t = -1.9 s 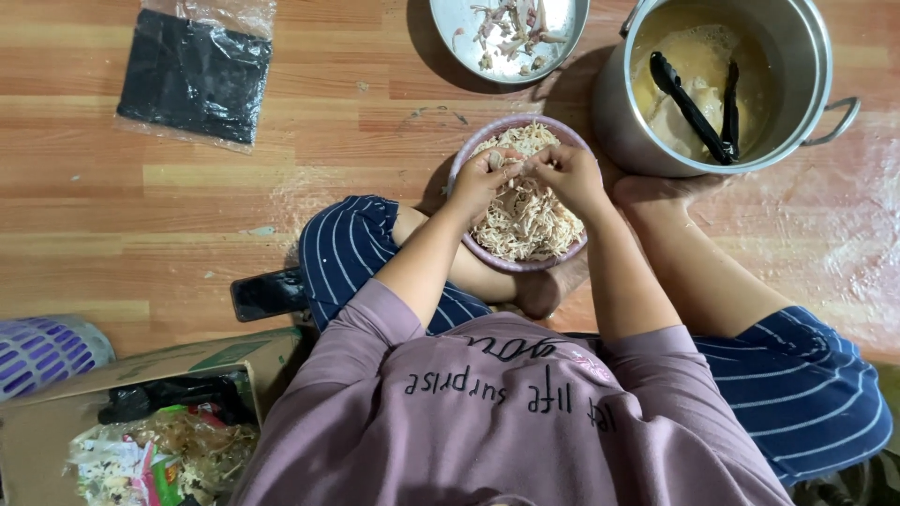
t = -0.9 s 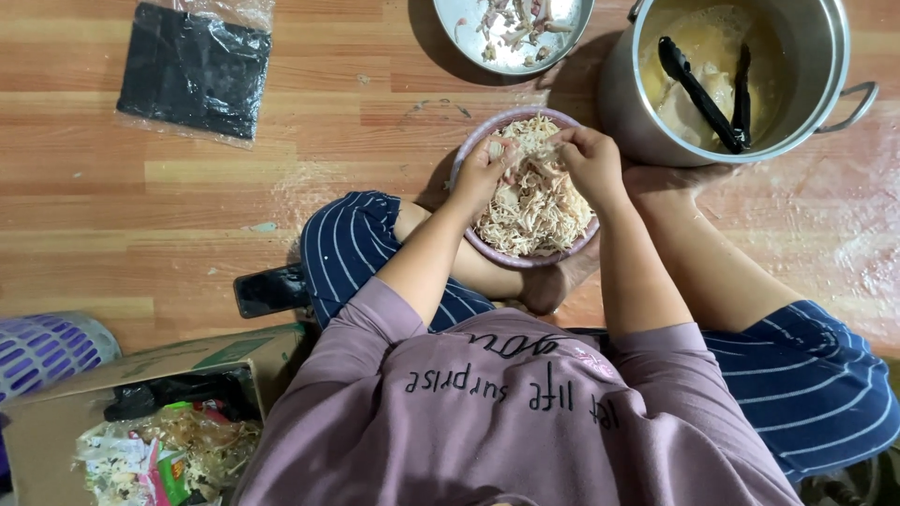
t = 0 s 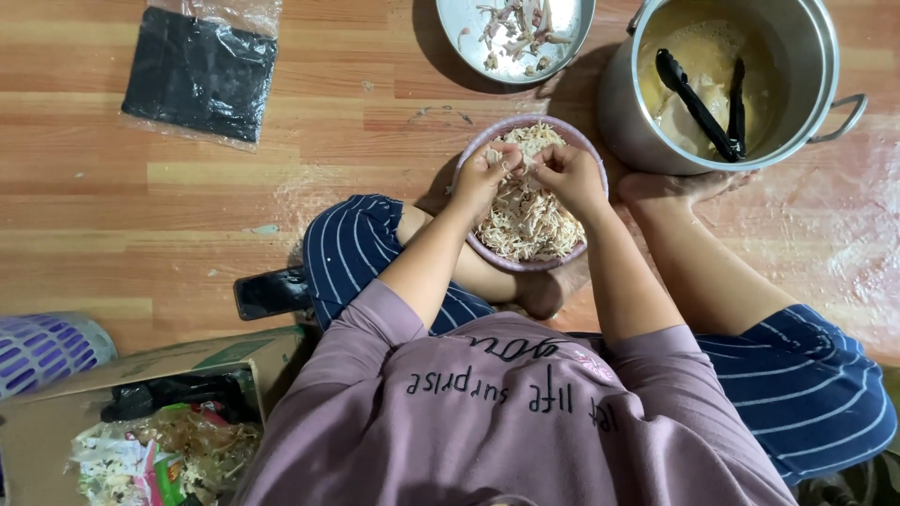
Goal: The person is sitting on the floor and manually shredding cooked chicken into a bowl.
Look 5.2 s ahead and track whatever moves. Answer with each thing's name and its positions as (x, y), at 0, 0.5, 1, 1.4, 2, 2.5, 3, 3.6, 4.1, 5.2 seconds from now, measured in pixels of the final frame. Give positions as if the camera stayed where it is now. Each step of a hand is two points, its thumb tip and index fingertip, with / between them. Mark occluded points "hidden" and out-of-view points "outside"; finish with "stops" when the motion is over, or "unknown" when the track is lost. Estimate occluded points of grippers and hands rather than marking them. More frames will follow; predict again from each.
piece of cooked chicken: (509, 160) (515, 165) (507, 163) (500, 161) (510, 158) (510, 157) (509, 157) (505, 152) (484, 146) (518, 159)
left hand: (519, 154)/(514, 148) (525, 171)/(518, 159) (531, 177)/(512, 157) (519, 164)/(507, 142) (522, 167)/(512, 145) (519, 169)/(502, 136) (517, 173)/(499, 140) (514, 164)/(492, 136) (496, 156)/(489, 131) (517, 163)/(519, 151)
right hand: (534, 171)/(533, 166) (536, 173)/(534, 170) (530, 174)/(538, 169) (550, 162)/(547, 158) (542, 162)/(539, 166) (538, 172)/(542, 173) (548, 165)/(542, 170) (541, 162)/(542, 164) (531, 188)/(538, 181) (530, 168)/(532, 156)

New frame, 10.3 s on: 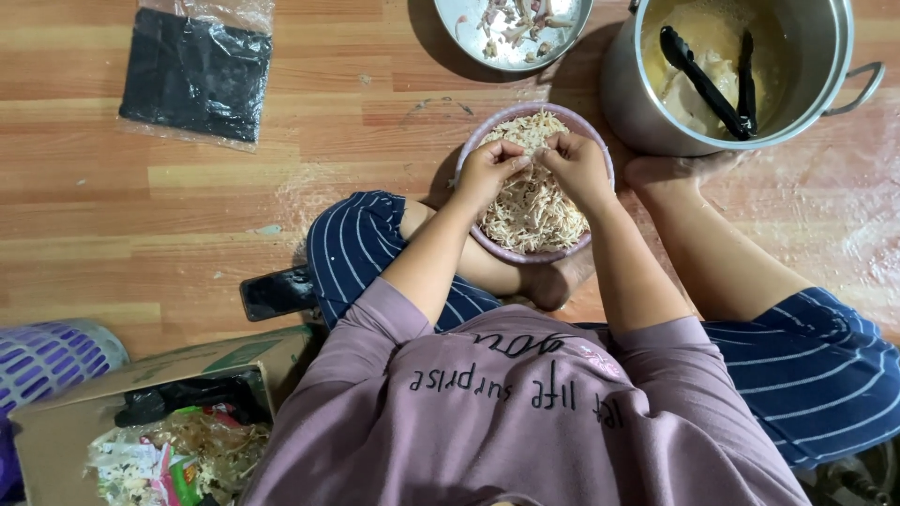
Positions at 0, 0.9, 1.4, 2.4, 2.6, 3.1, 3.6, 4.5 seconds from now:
clump of cooked chicken: hidden hidden (530, 151) (531, 157) (530, 150) (531, 157) (519, 152) (487, 140)
left hand: (530, 161)/(527, 151) (496, 144)/(503, 130) (513, 162)/(524, 149) (532, 163)/(532, 161) (525, 160)/(532, 157) (513, 170)/(513, 173) (517, 154)/(517, 143) (499, 149)/(498, 141)
right hand: (542, 158)/(538, 157) (511, 205)/(513, 187) (547, 156)/(545, 143) (536, 171)/(548, 155) (539, 166)/(554, 153) (545, 165)/(540, 167) (544, 161)/(556, 152) (549, 173)/(554, 153)

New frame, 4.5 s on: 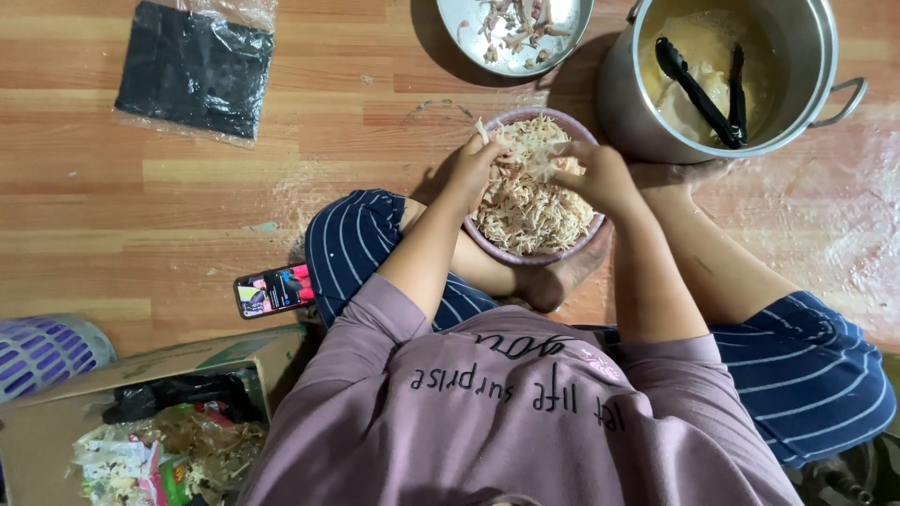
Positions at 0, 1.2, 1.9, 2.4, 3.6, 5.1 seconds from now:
clump of cooked chicken: (489, 141) (492, 134) (536, 145) (592, 117) (507, 147) (534, 154)
left hand: (502, 150)/(500, 142) (501, 135)/(507, 128) (542, 171)/(532, 158) (522, 179)/(524, 178) (503, 138)/(509, 137) (528, 181)/(513, 138)
right hand: (551, 174)/(556, 155) (587, 159)/(582, 126) (541, 154)/(542, 147) (582, 125)/(578, 131) (548, 168)/(554, 161) (556, 161)/(553, 171)

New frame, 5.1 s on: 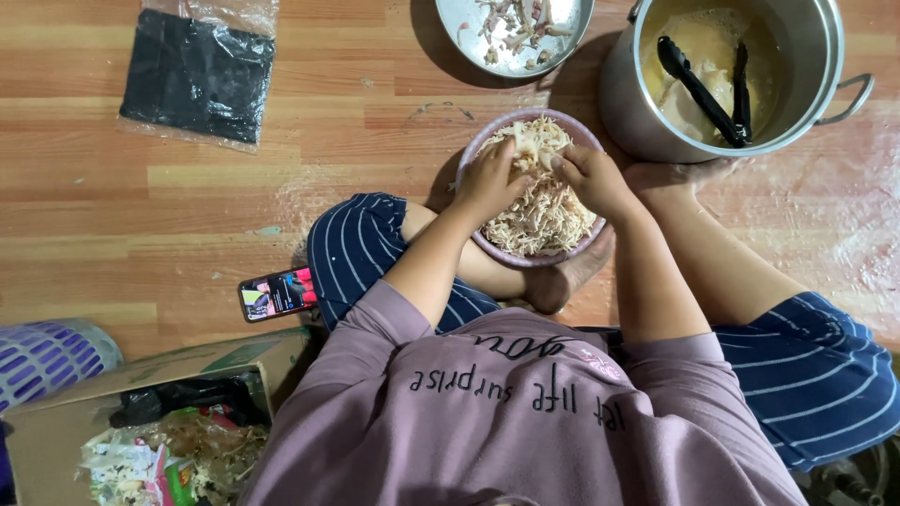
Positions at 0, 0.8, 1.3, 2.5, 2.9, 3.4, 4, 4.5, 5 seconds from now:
clump of cooked chicken: (534, 157) (528, 169) (533, 165) (505, 179) (535, 175) (545, 183) (522, 173) stops
left hand: (529, 184)/(514, 142) (510, 170)/(513, 171) (510, 169)/(514, 171) (489, 187)/(485, 187) (517, 182)/(513, 162) (540, 196)/(532, 196) (511, 175)/(510, 160) (527, 177)/(529, 185) (517, 176)/(514, 182)
right hand: (557, 164)/(554, 174) (535, 170)/(544, 186) (539, 160)/(541, 177) (540, 203)/(537, 183) (549, 192)/(549, 174) (548, 187)/(548, 172) (535, 186)/(529, 159) (536, 182)/(537, 175) (539, 182)/(541, 182)

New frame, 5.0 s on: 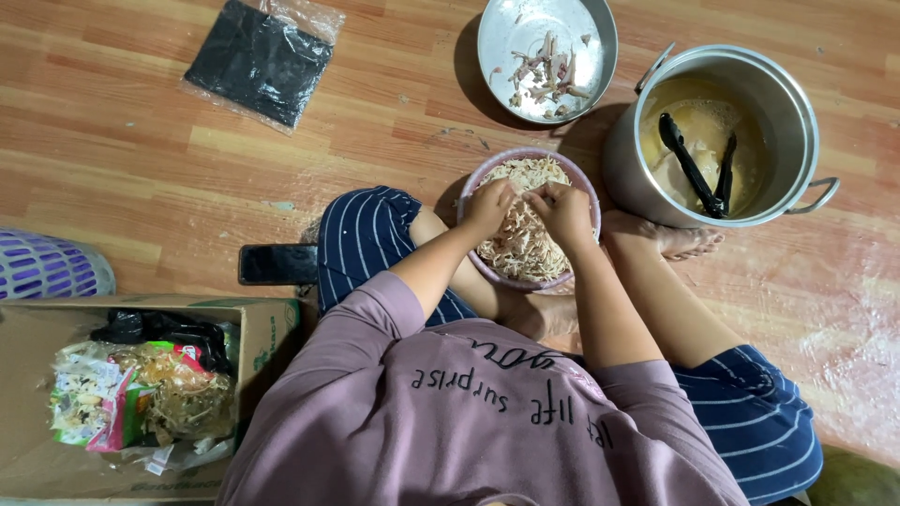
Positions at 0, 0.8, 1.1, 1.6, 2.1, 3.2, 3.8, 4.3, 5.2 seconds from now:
black bags in clear plastic packet: (262, 59) (262, 59) (262, 59) (262, 59) (262, 59) (262, 59) (257, 44) (280, 86) (278, 119)
left hand: (513, 192)/(510, 198) (523, 195)/(535, 179) (507, 154)/(526, 157) (493, 145)/(520, 151) (498, 153)/(526, 150) (349, 103)/(349, 111) (284, 93)/(285, 91) (262, 144)/(267, 151) (332, 123)/(302, 107)
right hand: (530, 199)/(532, 199) (536, 190)/(535, 179) (588, 156)/(586, 146) (556, 181)/(557, 174) (530, 191)/(538, 178) (538, 206)/(535, 198) (521, 189)/(525, 185) (518, 191)/(532, 189) (515, 192)/(515, 187)

